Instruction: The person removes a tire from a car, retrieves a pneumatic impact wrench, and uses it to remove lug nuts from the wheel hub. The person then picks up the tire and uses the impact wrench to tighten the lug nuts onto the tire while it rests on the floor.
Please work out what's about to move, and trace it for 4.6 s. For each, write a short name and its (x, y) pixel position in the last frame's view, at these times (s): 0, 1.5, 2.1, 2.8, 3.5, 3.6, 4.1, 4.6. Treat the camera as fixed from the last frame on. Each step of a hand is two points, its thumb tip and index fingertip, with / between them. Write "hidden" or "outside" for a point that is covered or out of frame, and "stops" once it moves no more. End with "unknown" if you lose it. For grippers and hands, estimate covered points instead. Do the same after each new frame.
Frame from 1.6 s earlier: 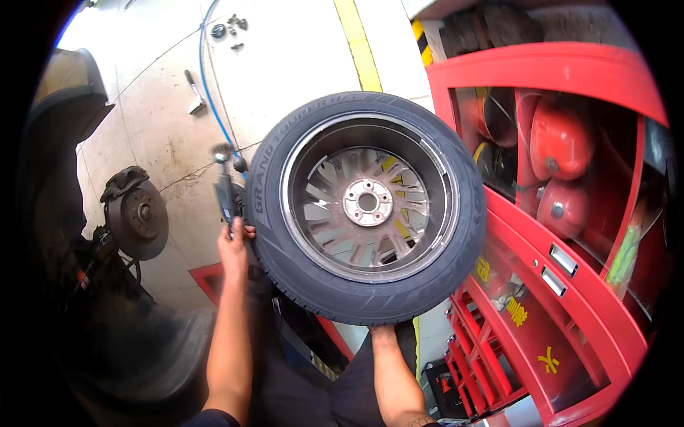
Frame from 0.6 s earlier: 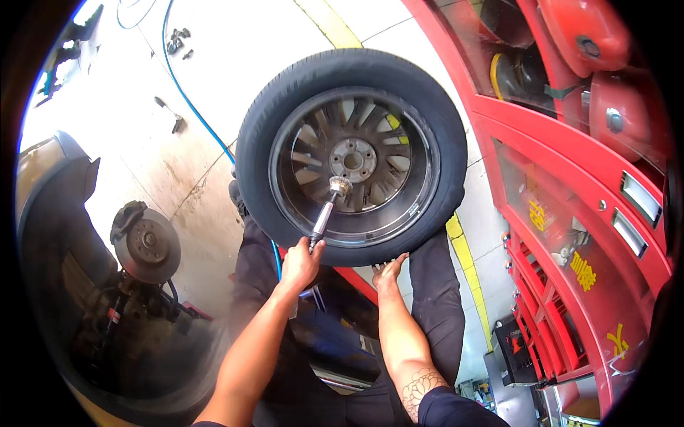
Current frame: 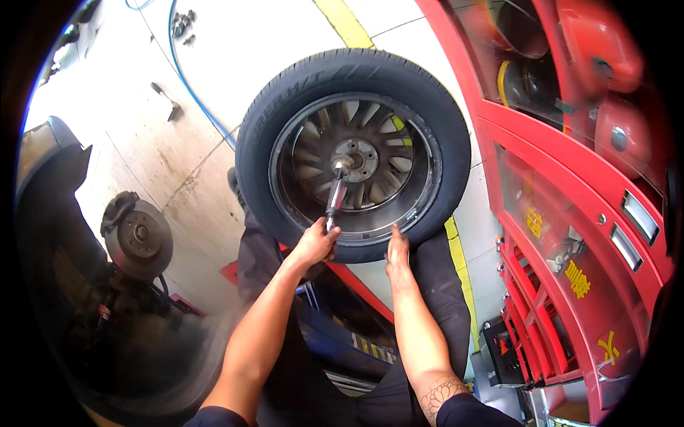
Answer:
pneumatic tool with round metal head: (336, 195) (352, 192) (359, 196) (341, 207) (355, 191) (353, 192) (343, 190) (353, 191)
blue air hose: (214, 123) (237, 134) stops
left hand: (338, 228)/(332, 229) (343, 221)/(344, 221) (343, 218)/(348, 222) (338, 229)/(336, 228) (345, 223)/(345, 222) stops
right hand: (391, 222)/(395, 227) (359, 167)/(348, 184) (365, 175)/(359, 191) (351, 189)/(345, 206) (363, 167)/(359, 186) (360, 168)/(356, 185) unknown

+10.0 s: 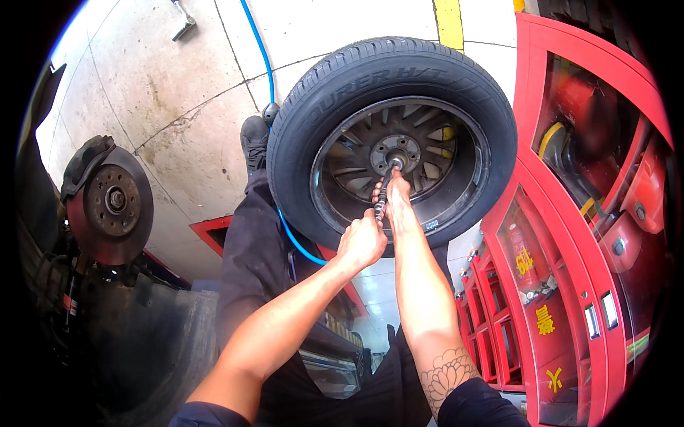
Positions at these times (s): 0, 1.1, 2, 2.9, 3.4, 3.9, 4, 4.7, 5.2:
pneumatic tool with round metal head: (386, 187) (387, 178) (386, 172) (374, 189) (398, 188) (402, 202) (396, 206) (392, 220) (384, 188)
blue air hose: (271, 83) (272, 83) (271, 81) (271, 81) (272, 81) (277, 77) (278, 63) (303, 150) (312, 117)
left hand: (377, 224)/(370, 221) (379, 202)/(372, 202) (376, 183)/(372, 175) (371, 199)/(367, 185) (384, 227)/(375, 220) (388, 265)/(378, 251) (387, 267)/(376, 251) (403, 260)/(395, 264) (389, 220)/(391, 230)
right hand: (397, 167)/(381, 180) (400, 164)/(382, 172) (399, 164)/(384, 165) (381, 180)/(368, 185) (413, 177)/(391, 182) (411, 190)/(389, 190) (406, 189)/(383, 193) (382, 202)/(379, 219) (378, 164)/(368, 175)

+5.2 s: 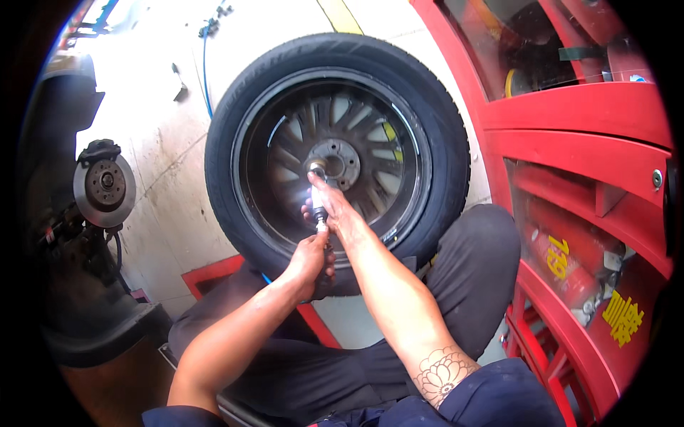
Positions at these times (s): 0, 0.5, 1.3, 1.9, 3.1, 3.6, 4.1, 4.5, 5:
pneumatic tool with round metal head: (317, 195) (326, 189) (322, 195) (323, 197) (324, 195) (325, 199) (324, 200) (313, 198) (304, 168)
blue air hose: (207, 98) (220, 84) (235, 67) (237, 67) (239, 65) (236, 67) (236, 81) (234, 84) (182, 162)
left hand: (322, 227)/(331, 244) (333, 223)/(334, 241) (333, 227)/(332, 246) (337, 230)/(334, 248) (336, 235)/(335, 249) (336, 236)/(333, 251) (338, 238)/(335, 253) (324, 231)/(319, 246) (310, 194)/(297, 209)
right hand: (311, 173)/(309, 192) (315, 172)/(313, 188) (311, 175)/(307, 187) (311, 177)/(307, 190) (310, 179)/(306, 193) (313, 180)/(309, 197) (311, 183)/(307, 200) (297, 185)/(309, 190) (293, 165)/(296, 155)

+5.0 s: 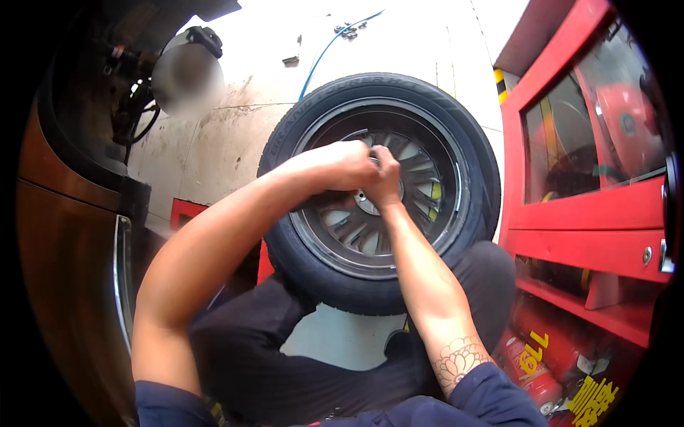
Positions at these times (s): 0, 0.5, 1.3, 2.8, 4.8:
pneumatic tool with round metal head: (375, 165) (364, 183) (370, 184) (361, 176) (385, 219)
blue air hose: (307, 83) (251, 193) (259, 201) (256, 201) (278, 222)
left hand: (380, 176)/(357, 185) (384, 201)/(384, 178) (413, 163)/(409, 181) (400, 156)/(398, 170) (392, 287)/(397, 282)
right hand: (360, 165)/(367, 158) (380, 185)/(381, 180) (374, 190)/(377, 183) (366, 180)/(369, 170) (386, 202)/(376, 221)

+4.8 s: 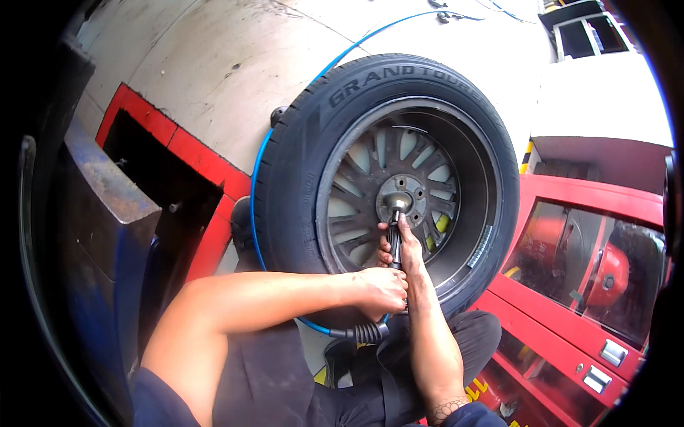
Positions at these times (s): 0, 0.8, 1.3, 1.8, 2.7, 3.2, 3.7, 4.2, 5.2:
blue air hose: (254, 176) (253, 183) (254, 182) (254, 185) (253, 185) (251, 185) (252, 184) (255, 197) (254, 195)
left hand: (379, 310)/(385, 307) (382, 315)/(388, 307) (388, 315)/(390, 306) (387, 316)/(388, 307) (392, 310)/(392, 301) (392, 309)/(393, 299) (393, 311)/(393, 300) (396, 308)/(393, 299) (396, 306)/(394, 297)
right hand: (403, 216)/(379, 228) (396, 216)/(373, 226) (388, 215)/(371, 224) (390, 214)/(372, 224) (397, 208)/(380, 219) (399, 207)/(381, 216) (395, 208)/(379, 217) (404, 207)/(383, 215) (401, 204)/(385, 217)

